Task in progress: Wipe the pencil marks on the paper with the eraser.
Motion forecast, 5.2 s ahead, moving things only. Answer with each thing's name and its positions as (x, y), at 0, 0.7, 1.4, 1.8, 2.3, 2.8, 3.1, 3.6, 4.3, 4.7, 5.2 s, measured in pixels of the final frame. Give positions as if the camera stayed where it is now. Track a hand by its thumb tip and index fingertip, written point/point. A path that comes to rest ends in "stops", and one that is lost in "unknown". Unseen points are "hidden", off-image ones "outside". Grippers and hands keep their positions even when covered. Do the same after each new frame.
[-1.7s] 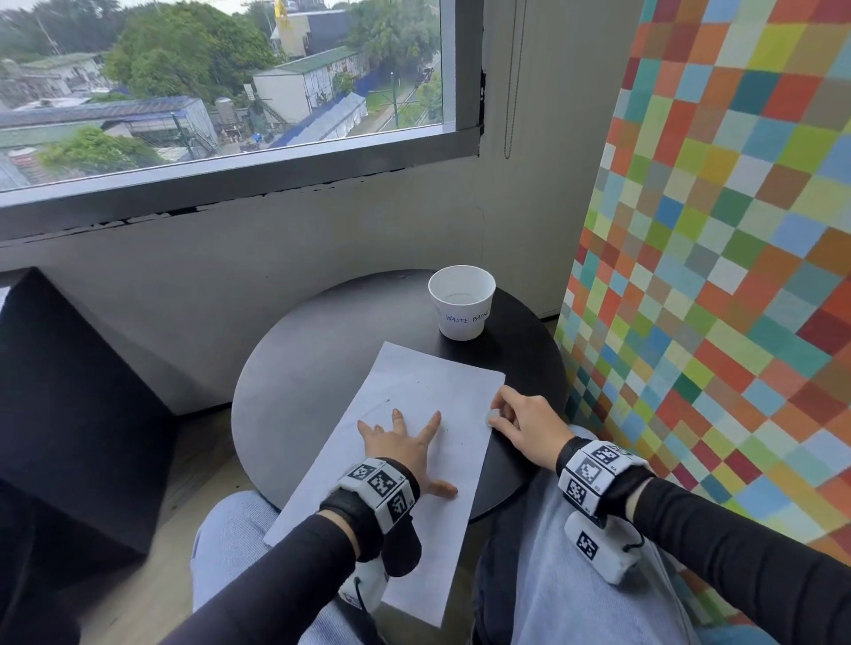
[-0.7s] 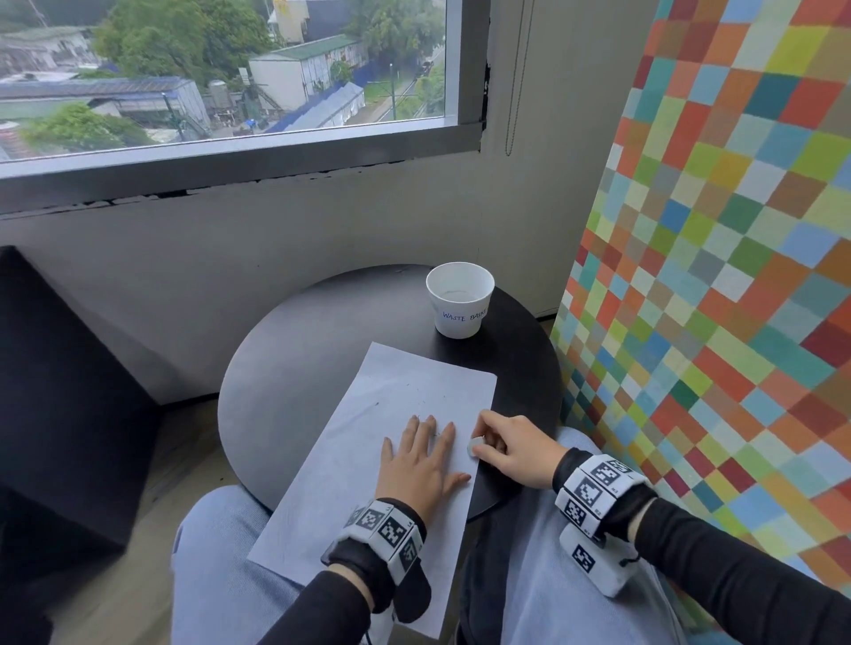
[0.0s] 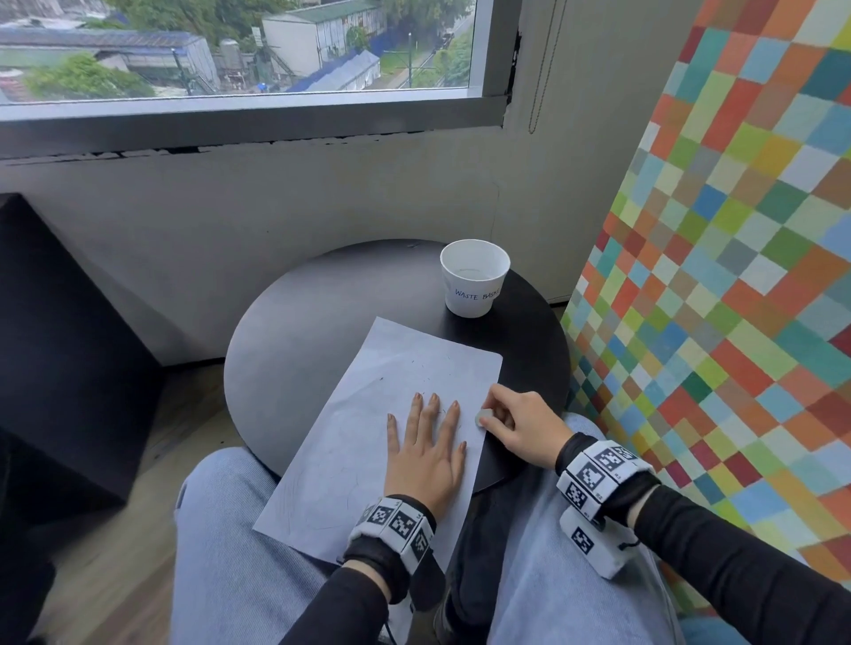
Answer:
small white eraser: (481, 420) (478, 421) (468, 435) (476, 415) (468, 423) (465, 426) (464, 422) (457, 434) (468, 416) (462, 438) (463, 442)
left hand: (460, 448)/(451, 419) (460, 457)/(457, 442) (460, 443)/(454, 396) (466, 441)/(453, 397) (466, 444)/(455, 399) (466, 445)/(448, 397) (466, 445)/(442, 396) (473, 444)/(442, 398) (475, 450)/(442, 399) (477, 446)/(441, 400) (497, 463)/(444, 396)
right hand: (478, 423)/(486, 421) (476, 420)/(484, 418) (471, 427)/(478, 423) (471, 421)/(478, 418) (466, 425)/(474, 421) (464, 424)/(471, 421) (462, 424)/(469, 419) (459, 433)/(465, 427) (467, 422)/(471, 418) (465, 440)/(467, 432) (467, 439)/(470, 434)

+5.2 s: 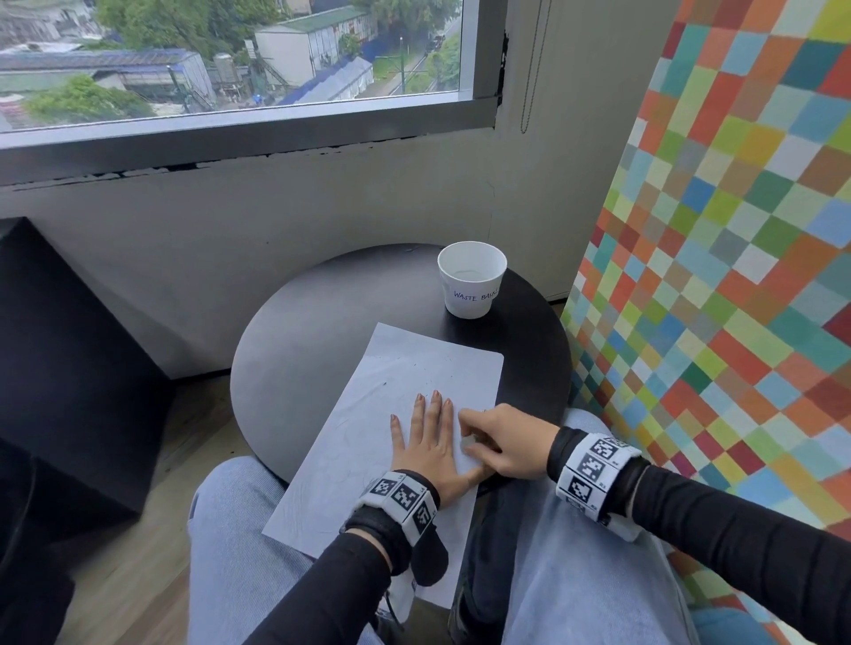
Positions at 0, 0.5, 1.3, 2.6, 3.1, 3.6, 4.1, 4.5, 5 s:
white paper sheet: (394, 448) (394, 447) (396, 447) (394, 447) (416, 449) stops
left hand: (501, 461)/(447, 397) (500, 466)/(448, 396) (502, 465)/(447, 396) (503, 466)/(448, 398) (481, 470)/(444, 400) stops

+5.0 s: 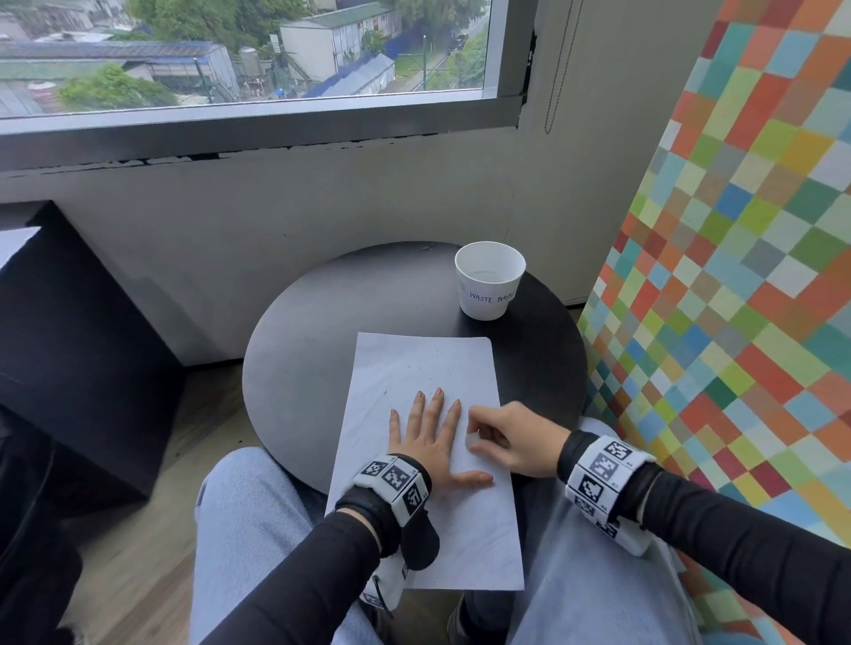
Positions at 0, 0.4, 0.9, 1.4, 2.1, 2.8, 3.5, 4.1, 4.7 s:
small white eraser: (472, 440) (472, 430) (476, 446) (492, 431) (494, 438) (489, 430) (471, 463) (468, 457) (480, 446)
left hand: (497, 477)/(455, 402) (494, 476)/(455, 402) (496, 477)/(457, 403) (491, 477)/(475, 409) stops
right hand: (472, 438)/(477, 432) (473, 423)/(480, 419) (477, 444)/(481, 437) (490, 445)/(496, 438) (493, 441)/(499, 437) (484, 444)/(488, 441) (472, 462)/(474, 455) (467, 454)/(471, 448) (478, 448)/(483, 440)

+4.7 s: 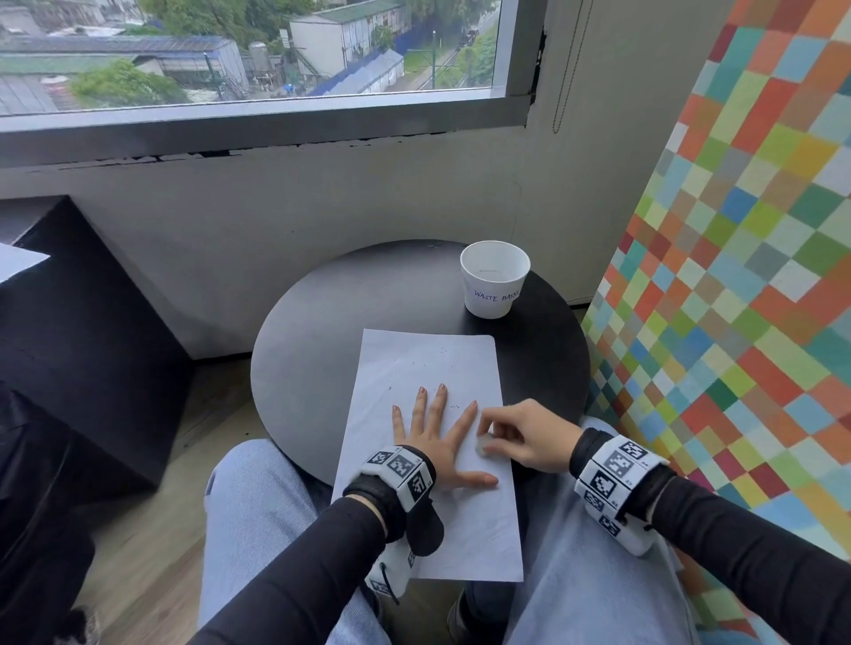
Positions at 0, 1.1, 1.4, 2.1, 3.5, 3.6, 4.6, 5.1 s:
white paper sheet: (428, 443) (423, 428) (422, 427) (432, 428) (427, 415) stops
small white eraser: (483, 443) (501, 405) (505, 397) (502, 391) (482, 399) stops
left hand: (495, 484)/(473, 404) (502, 430)/(440, 375) (467, 420)/(410, 372) (435, 469)/(445, 382) (471, 443)/(458, 365) stops
right hand: (480, 445)/(486, 437) (501, 405)/(507, 404) (503, 397)/(511, 401) (500, 392)/(505, 393) (481, 398)/(492, 403) stops

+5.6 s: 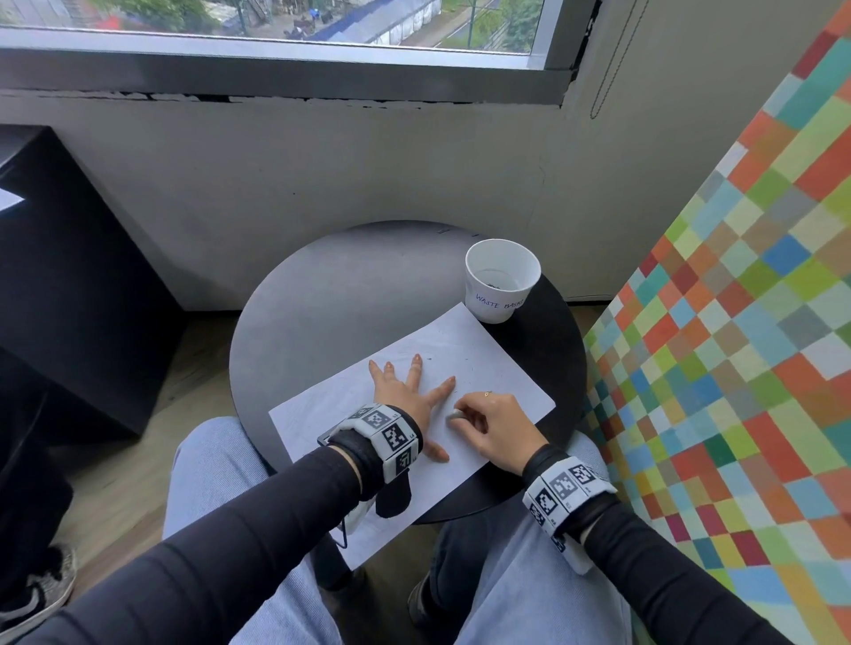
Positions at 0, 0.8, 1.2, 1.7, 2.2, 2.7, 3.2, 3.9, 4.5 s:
small white eraser: (455, 418) (462, 426) (468, 423) (461, 427) (459, 419) (502, 391) (476, 417) (454, 439) (453, 439)
left hand: (448, 453)/(451, 371) (449, 455)/(452, 371) (449, 455)/(452, 372) (448, 455)/(451, 371) (448, 454)/(451, 370) (440, 459)/(452, 374) (409, 473)/(459, 385) (441, 468)/(449, 376) (443, 466)/(450, 376)
right hand: (453, 420)/(461, 423) (462, 428)/(470, 433) (465, 425)/(475, 429) (456, 431)/(462, 432) (456, 421)/(465, 424) (499, 393)/(508, 402) (471, 420)/(483, 425) (455, 434)/(464, 438) (454, 433)/(466, 438)

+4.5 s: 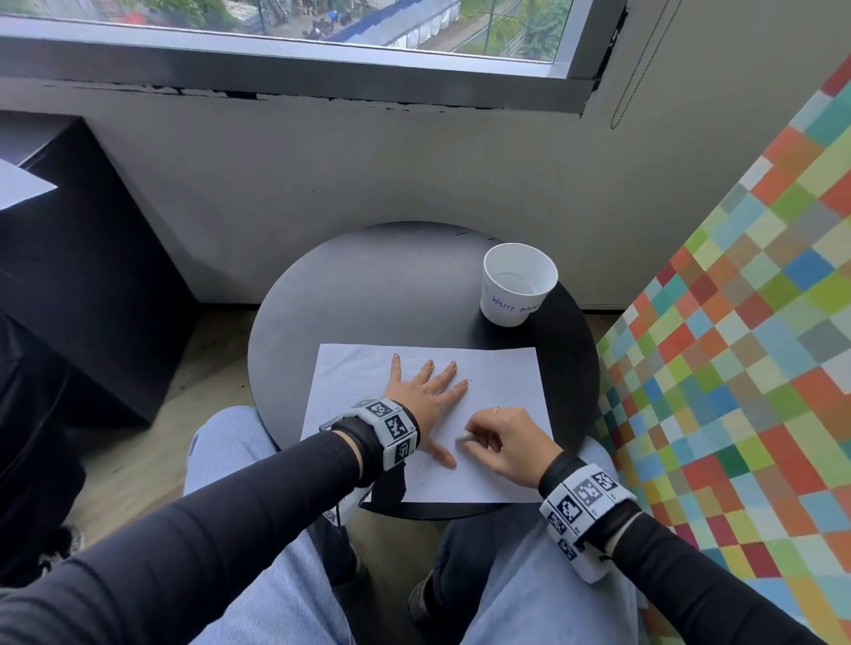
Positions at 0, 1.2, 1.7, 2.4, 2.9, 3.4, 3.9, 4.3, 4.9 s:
small white eraser: (465, 438) (453, 445) (464, 418) (459, 410) (460, 408) (452, 438) (476, 412) (468, 439) (517, 403)
left hand: (455, 465)/(464, 376) (456, 465)/(465, 375) (457, 465)/(457, 371) (433, 466)/(454, 374) (431, 466)/(454, 374) (431, 467)/(454, 374) (433, 467)/(455, 373) (431, 467)/(455, 374) (410, 451)/(476, 383)
right hand: (467, 432)/(479, 437) (459, 437)/(471, 442) (461, 422)/(469, 425) (455, 422)/(460, 428) (459, 415)/(465, 422) (456, 434)/(465, 441) (474, 416)/(485, 428) (472, 436)/(483, 447) (513, 406)/(521, 412)

